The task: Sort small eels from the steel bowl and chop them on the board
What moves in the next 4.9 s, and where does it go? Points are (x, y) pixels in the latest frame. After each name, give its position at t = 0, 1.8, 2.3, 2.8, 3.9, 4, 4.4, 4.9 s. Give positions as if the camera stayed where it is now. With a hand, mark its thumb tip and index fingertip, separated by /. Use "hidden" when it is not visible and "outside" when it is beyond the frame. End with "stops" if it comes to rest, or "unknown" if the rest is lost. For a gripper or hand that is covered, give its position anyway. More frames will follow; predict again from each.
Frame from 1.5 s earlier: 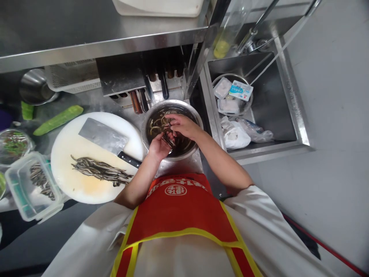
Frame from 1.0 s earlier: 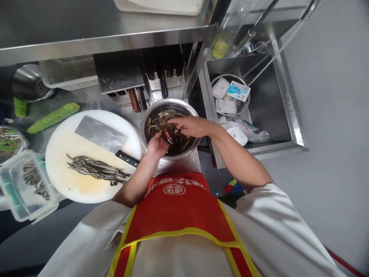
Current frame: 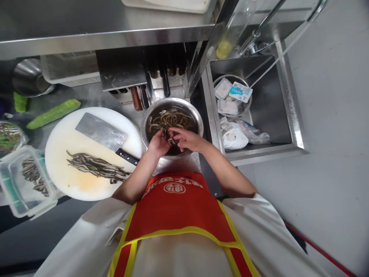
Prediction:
handful of small eels: (168, 136) (169, 137) (143, 143) (93, 180) (89, 165) (80, 170) hidden hidden
bundle of aligned small eels: (98, 167) (98, 167) (98, 167) (98, 167) (96, 161) (88, 165) (101, 171) (89, 170)
left hand: (164, 129)/(169, 130) (171, 133)/(172, 130) (141, 133)/(141, 133) (83, 173)/(90, 167) (79, 162)/(80, 158) (76, 165)/(74, 163) (89, 172)/(84, 169) (75, 176)/(71, 172)
right hand: (179, 146)/(168, 129) (172, 142)/(165, 121) (175, 141)/(170, 135) (119, 173)/(116, 161) (95, 175)/(94, 166) (94, 179)/(94, 169) (97, 177)/(103, 160) (94, 169)/(102, 158)

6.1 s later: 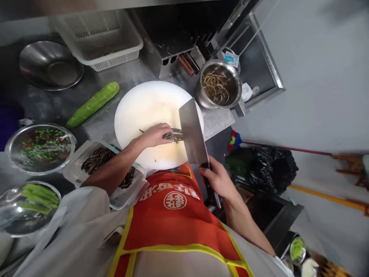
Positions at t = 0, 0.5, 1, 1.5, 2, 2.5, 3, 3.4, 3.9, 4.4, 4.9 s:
cleaver with black handle: (195, 138) (183, 145) (181, 136) (193, 120) (207, 122) (219, 131) (146, 179) (135, 181) (202, 126) (188, 144) (154, 167)
bundle of aligned small eels: (174, 135) (183, 135) (184, 134) (170, 135) (170, 137) (161, 137) (161, 137) (161, 137) (161, 137) (156, 140) (104, 165)
portion of chopped eel pieces: hidden hidden hidden (180, 134) (190, 134) (187, 130) (95, 173) (93, 172) hidden hidden hidden
left hand: (170, 140)/(172, 136) (173, 140)/(173, 138) (172, 139)/(172, 138) (175, 141)/(174, 138) (194, 138)/(185, 135) (199, 134)/(190, 130) (109, 171)/(105, 165) (95, 174)/(96, 168) (155, 139)/(149, 135) (159, 135)/(150, 135) (105, 161)/(103, 156)
right hand: (199, 168)/(197, 164) (188, 174)/(183, 168) (181, 160)/(178, 155) (204, 142)/(204, 142) (221, 129)/(221, 129) (231, 138)/(230, 138) (160, 182)/(161, 179) (157, 185)/(155, 182) (209, 142)/(211, 143) (197, 152)/(197, 152) (169, 175)/(171, 172)

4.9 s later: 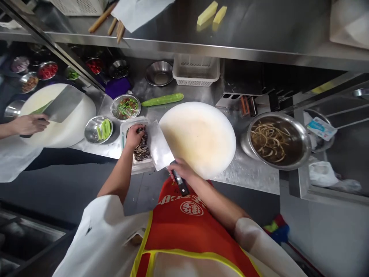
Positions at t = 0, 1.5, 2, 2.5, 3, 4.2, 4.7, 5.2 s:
cleaver with black handle: (163, 150) (208, 130) stops
single small eel: hidden hidden hidden (359, 128) outside (270, 164) (219, 160) (206, 144)
left hand: (143, 131)/(144, 128) (250, 147)/(251, 147) (281, 138)/(269, 138) (299, 119)/(287, 121) (290, 137)/(280, 139) (235, 172)/(238, 173) (201, 154)/(198, 155) (184, 136)/(179, 135)
right hand: (168, 169)/(171, 169) (283, 157)/(275, 157) (275, 153)/(269, 155) (279, 141)/(273, 140) (316, 136)/(307, 132) (230, 171)/(228, 166) (197, 169)/(195, 169) (202, 165)/(198, 154)

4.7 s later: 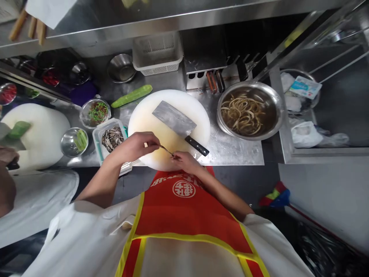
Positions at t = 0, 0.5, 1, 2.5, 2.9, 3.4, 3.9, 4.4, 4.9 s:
single small eel: (166, 149) (163, 136) (165, 138) (160, 133) stops
single small eel: hidden hidden hidden hidden hidden hidden (234, 115) (249, 104) (244, 99)
left hand: (159, 146)/(159, 147) (155, 130)/(151, 130) (157, 118)/(151, 120) (224, 109)/(222, 108) (226, 118)/(226, 119) (229, 130)/(229, 130) (237, 114)/(234, 116) (259, 96)/(249, 95) (251, 89)/(243, 89)
right hand: (171, 160)/(170, 161) (177, 154)/(173, 145) (236, 121)/(231, 117) (227, 116)/(218, 113) (229, 121)/(218, 115) (266, 117)/(257, 105) (271, 117)/(264, 111) (259, 116)/(253, 108) (254, 113)/(249, 111)

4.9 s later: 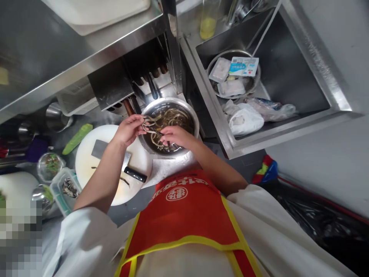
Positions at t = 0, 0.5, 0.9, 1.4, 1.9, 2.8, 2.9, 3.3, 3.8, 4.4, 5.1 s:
single small eel: (151, 127) (161, 132) (130, 172) (108, 182) (105, 176) (101, 175) stops
single small eel: hidden hidden hidden hidden hidden (148, 133) (143, 132) (126, 156) (61, 201) hidden hidden
right hand: (161, 139)/(159, 137) (163, 130)/(160, 117) (138, 169)/(133, 165) (121, 187)/(123, 187) (119, 188)/(122, 186) (145, 135)/(149, 134) (140, 134)/(146, 131) (126, 164)/(128, 157) (103, 199)/(102, 196) (143, 142)/(144, 139) (165, 142)/(166, 139)

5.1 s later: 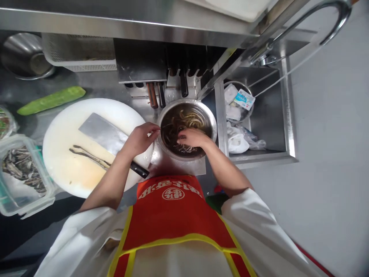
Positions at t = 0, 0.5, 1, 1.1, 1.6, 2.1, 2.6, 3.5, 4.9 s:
single small eel: hidden hidden hidden hidden (158, 143) (93, 167) (95, 160) stops
left hand: (160, 132)/(162, 130) (161, 131)/(161, 131) (177, 128)/(180, 126) (191, 131)/(197, 124) (158, 147)/(157, 145) (98, 172)/(98, 168) (105, 173)/(102, 165) (187, 136)/(186, 133) (196, 135)/(195, 135)
right hand: (178, 141)/(177, 137) (177, 130)/(172, 129) (211, 128)/(205, 128) (215, 128)/(208, 130) (154, 130)/(153, 132) (85, 156)/(85, 156) (93, 152)/(92, 153) (199, 133)/(194, 132) (202, 129)/(204, 126)

